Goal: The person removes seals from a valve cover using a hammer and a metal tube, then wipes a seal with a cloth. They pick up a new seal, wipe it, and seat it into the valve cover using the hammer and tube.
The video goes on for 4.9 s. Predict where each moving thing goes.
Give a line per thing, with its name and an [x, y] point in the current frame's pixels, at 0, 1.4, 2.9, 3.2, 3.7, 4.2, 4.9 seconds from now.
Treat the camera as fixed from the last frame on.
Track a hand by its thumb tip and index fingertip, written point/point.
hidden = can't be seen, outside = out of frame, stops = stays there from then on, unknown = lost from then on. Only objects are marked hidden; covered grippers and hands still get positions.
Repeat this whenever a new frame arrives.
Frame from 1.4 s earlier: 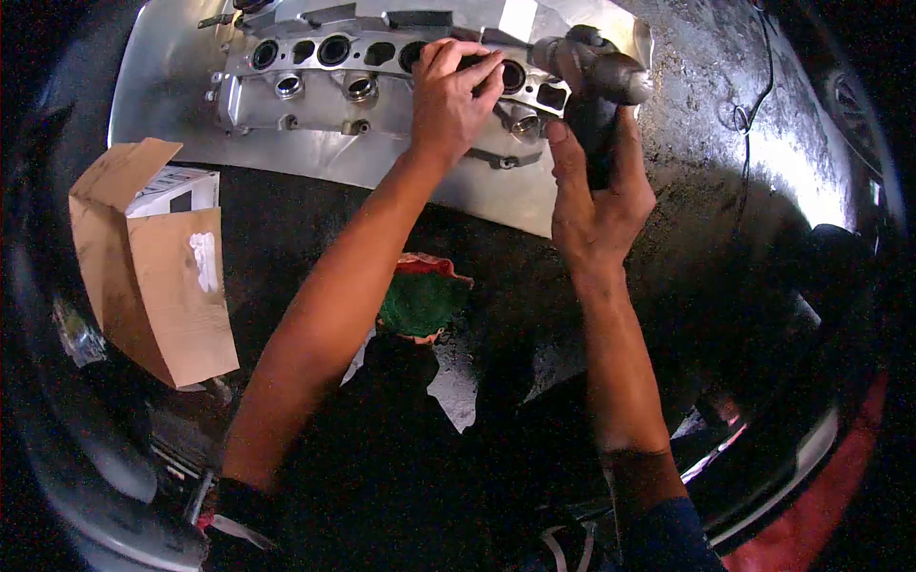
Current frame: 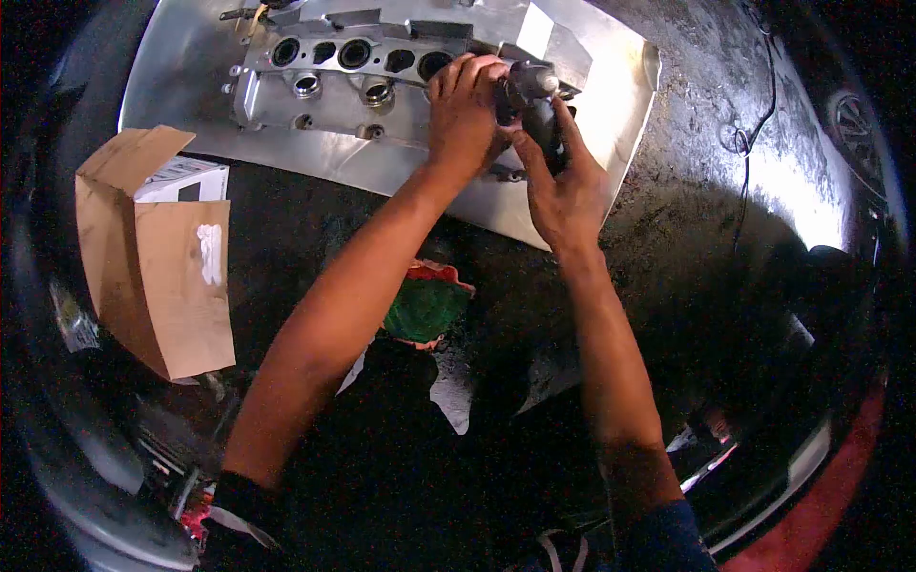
ball-peen hammer with dark handle: [538, 112] [570, 105] [593, 99] [606, 130] [573, 120] stops
left hand: [518, 110]/[506, 68] [528, 112]/[511, 66] [531, 111]/[509, 70] [526, 109]/[518, 58] [514, 105]/[531, 72] [496, 107]/[525, 72] [508, 105]/[527, 71]
right hand: [519, 137]/[556, 97] [529, 132]/[573, 94] [560, 126]/[611, 93] [578, 153]/[618, 126] [551, 148]/[591, 113] [551, 136]/[594, 98] [551, 142]/[593, 108]

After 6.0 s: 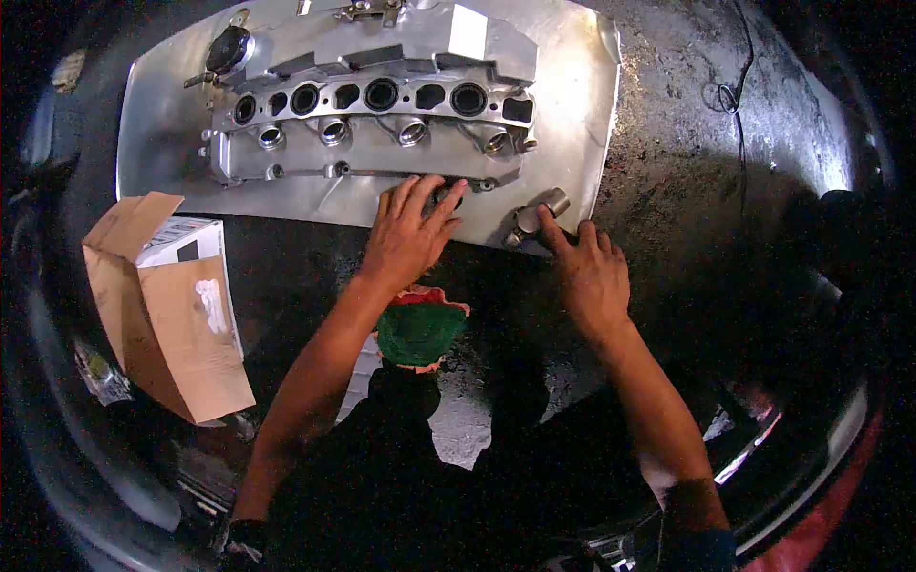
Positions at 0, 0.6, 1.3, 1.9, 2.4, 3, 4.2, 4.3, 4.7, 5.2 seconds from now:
short metal tube ring: [442, 197] [448, 199] [448, 199] [444, 202] [467, 202] [512, 241] [485, 268] [484, 270] [515, 238] [443, 253]
left hand: [448, 219]/[464, 182] [468, 139]/[483, 108] [444, 144]/[451, 122] [450, 211]/[448, 191] [450, 204]/[455, 202] [495, 239]/[499, 239] [455, 137]/[461, 100] [458, 133]/[459, 94] [475, 178]/[466, 160] [446, 258]/[450, 250]
right hand: [573, 258]/[546, 209] [572, 255]/[544, 208] [570, 256]/[540, 206] [573, 256]/[540, 206] [556, 248]/[547, 200] [530, 236]/[519, 241] [500, 263]/[501, 262] [497, 267]/[498, 265] [525, 246]/[525, 236] [469, 254]/[471, 243]

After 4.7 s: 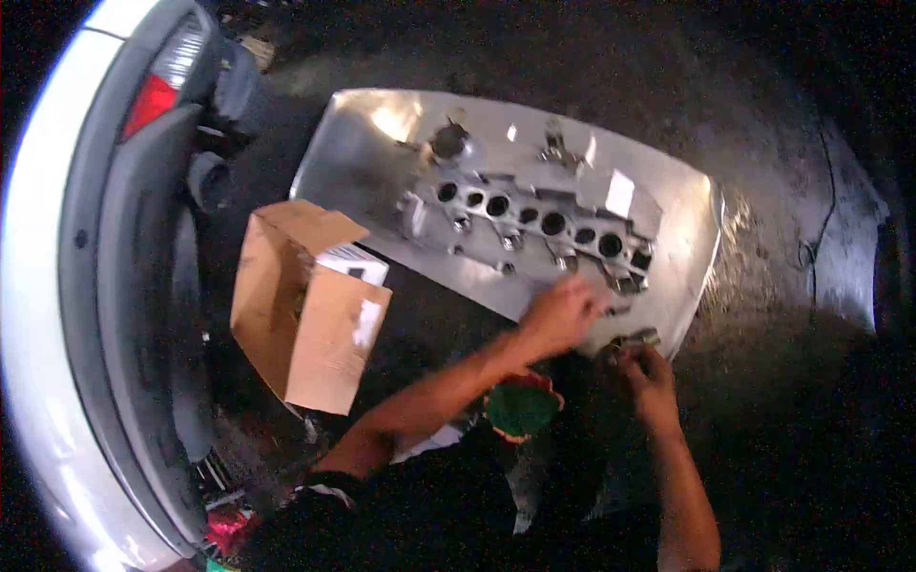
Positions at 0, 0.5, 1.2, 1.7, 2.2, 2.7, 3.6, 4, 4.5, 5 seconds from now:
short metal tube ring: [615, 353] [568, 347] [504, 354] [508, 349] [471, 332] [578, 341] [724, 364] hidden hidden hidden
dark round seal: hidden hidden hidden hidden hidden hidden outside [554, 528] hidden hidden
left hand: [602, 303]/[598, 289] [567, 352]/[570, 349] [499, 348]/[507, 342] [502, 342]/[513, 324] [453, 311]/[476, 309] [571, 314]/[593, 311] [718, 366]/[729, 360] [692, 242]/[691, 244] [673, 225]/[670, 218] [669, 224]/[669, 213]
right hand: [621, 360]/[623, 355] [584, 352]/[587, 347] [513, 358]/[519, 352] [509, 377]/[519, 351] [490, 419]/[496, 387] [694, 391]/[706, 360] outside [554, 533]/[548, 530] [571, 565]/[568, 562] [585, 547]/[584, 553]

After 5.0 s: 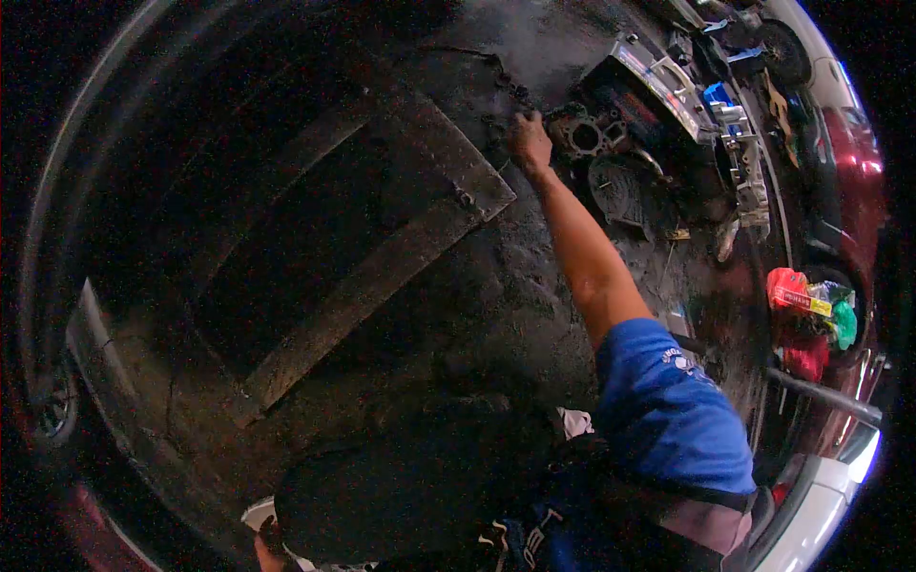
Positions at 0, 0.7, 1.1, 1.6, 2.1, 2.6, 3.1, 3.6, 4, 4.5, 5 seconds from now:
green and red cloth: hidden hidden hidden hidden [379, 445] [295, 522] [329, 537] [322, 517] [306, 524] [300, 525] [297, 523]
dark round seal: hidden hidden [551, 36] hidden hidden hidden hidden hidden [321, 505] [315, 510] [313, 504]
left hand: [272, 517]/[269, 510] [271, 499]/[261, 495] [242, 454]/[230, 451] [292, 419]/[272, 413] [370, 460]/[356, 456] [315, 490]/[306, 489] [337, 532]/[337, 512] [326, 524]/[325, 496] [318, 511]/[311, 515] [320, 517]/[318, 507] [315, 509]/[318, 506]
right hand: [511, 127]/[515, 114] [521, 73]/[531, 80] [556, 34]/[551, 42] [557, 11]/[549, 11] [130, 239]/[140, 226] [302, 505]/[288, 509] [305, 515]/[302, 502] [302, 492]/[327, 490] [294, 490]/[321, 496] [292, 502]/[304, 491] [302, 503]/[291, 492]

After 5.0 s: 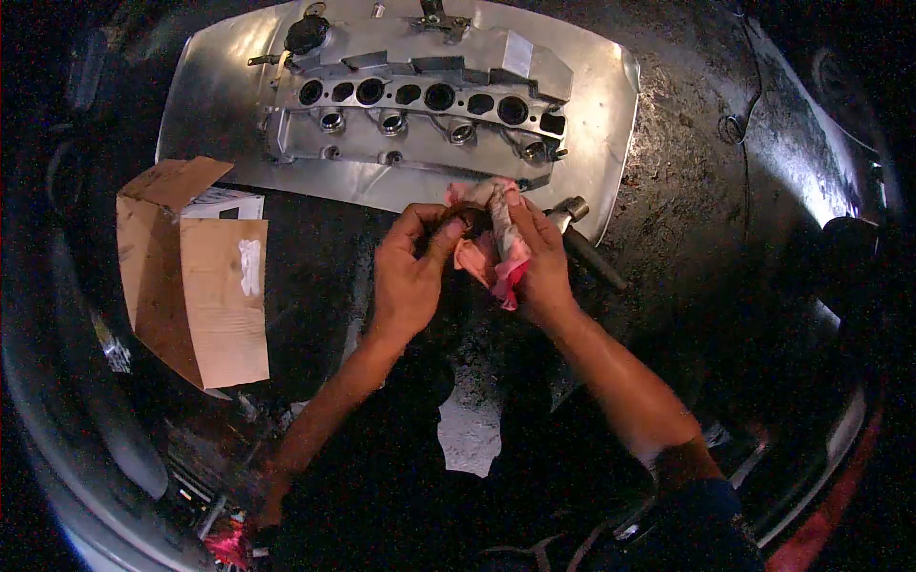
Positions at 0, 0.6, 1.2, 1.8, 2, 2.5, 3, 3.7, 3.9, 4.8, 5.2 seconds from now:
green and red cloth: [495, 243] [501, 245] [484, 274] [495, 294] [473, 274] [494, 266] [579, 197] [591, 205] [613, 177] [605, 140] [605, 140]
dark round seal: [467, 222] [462, 213] [455, 216] [454, 228] [454, 232] [453, 242] [437, 228] [362, 185] [375, 190] [516, 109] [517, 110]
left hand: [459, 226]/[454, 221] [464, 235]/[454, 221] [445, 213]/[446, 185] [462, 244]/[466, 202] [455, 253]/[453, 225] [442, 237]/[444, 210] [438, 219]/[445, 202] [350, 173]/[372, 156] [369, 179]/[381, 160] [526, 131]/[522, 91] [520, 132]/[518, 87]
right hand: [488, 221]/[501, 185] [497, 206]/[481, 194] [486, 228]/[461, 263] [486, 250]/[456, 247] [473, 286]/[455, 252] [497, 222]/[463, 222] [595, 146]/[568, 154] [580, 163]/[576, 171] [632, 126]/[604, 131] [587, 275]/[590, 233] [575, 270]/[586, 233]

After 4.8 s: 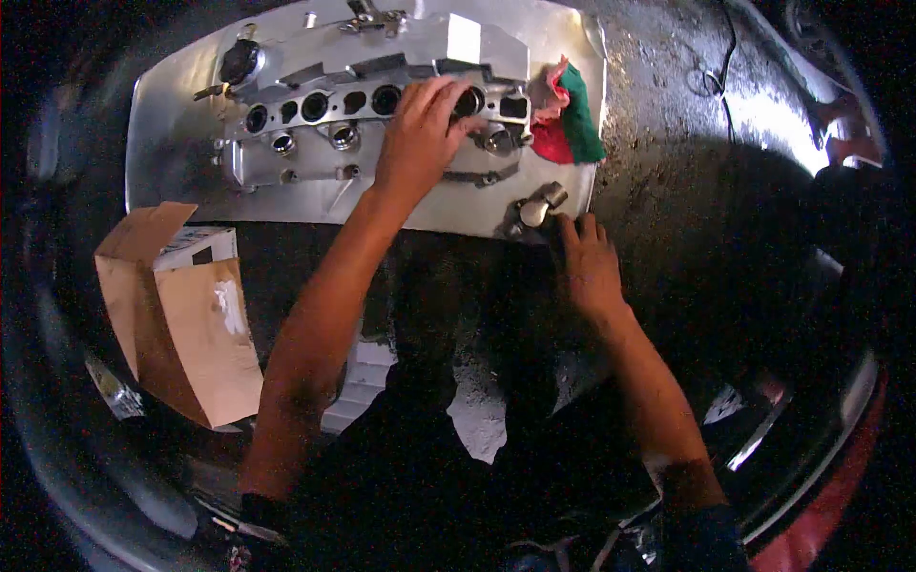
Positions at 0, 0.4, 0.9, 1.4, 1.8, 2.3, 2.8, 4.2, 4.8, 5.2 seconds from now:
ball-peen hammer with dark handle: [545, 220] [545, 220] [545, 220] [545, 220] [545, 220] [545, 220] [545, 220] [555, 155] [491, 88] [507, 82]
left hand: [480, 122]/[468, 81] [474, 123]/[465, 76] [475, 122]/[464, 76] [479, 122]/[469, 82] [471, 116]/[464, 84] [474, 117]/[463, 85] [473, 117]/[464, 85] [480, 117]/[448, 85] [478, 119]/[444, 92] [476, 120]/[445, 96]
right hand: [568, 260]/[565, 217] [554, 257]/[561, 217] [555, 253]/[558, 220] [554, 253]/[555, 219] [556, 257]/[557, 218] [553, 251]/[555, 218] [553, 262]/[557, 219] [535, 187]/[553, 168] [472, 114]/[498, 102] [476, 111]/[500, 105]

